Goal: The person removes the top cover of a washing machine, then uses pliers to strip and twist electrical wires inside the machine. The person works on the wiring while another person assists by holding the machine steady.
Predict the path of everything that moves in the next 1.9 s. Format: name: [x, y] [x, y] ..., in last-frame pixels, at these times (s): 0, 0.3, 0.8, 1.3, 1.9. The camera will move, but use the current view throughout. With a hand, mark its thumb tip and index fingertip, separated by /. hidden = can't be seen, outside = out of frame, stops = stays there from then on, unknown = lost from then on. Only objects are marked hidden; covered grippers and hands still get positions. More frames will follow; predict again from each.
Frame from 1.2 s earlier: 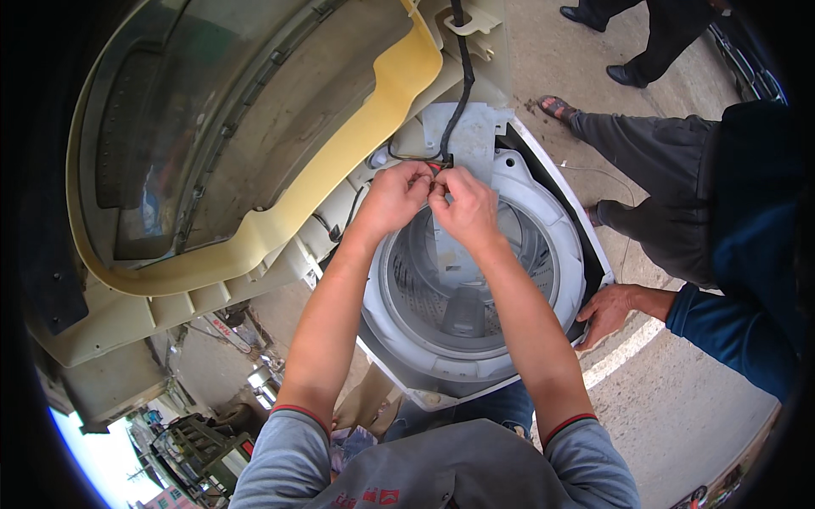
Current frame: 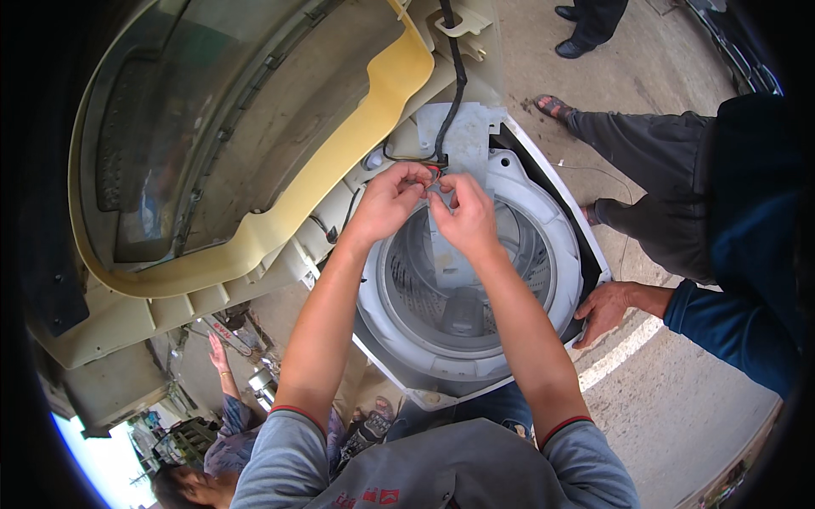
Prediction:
left hand: [419, 189]/[426, 174] [423, 187]/[423, 163] [425, 185]/[422, 158] [426, 186]/[429, 165] [425, 181]/[427, 171]

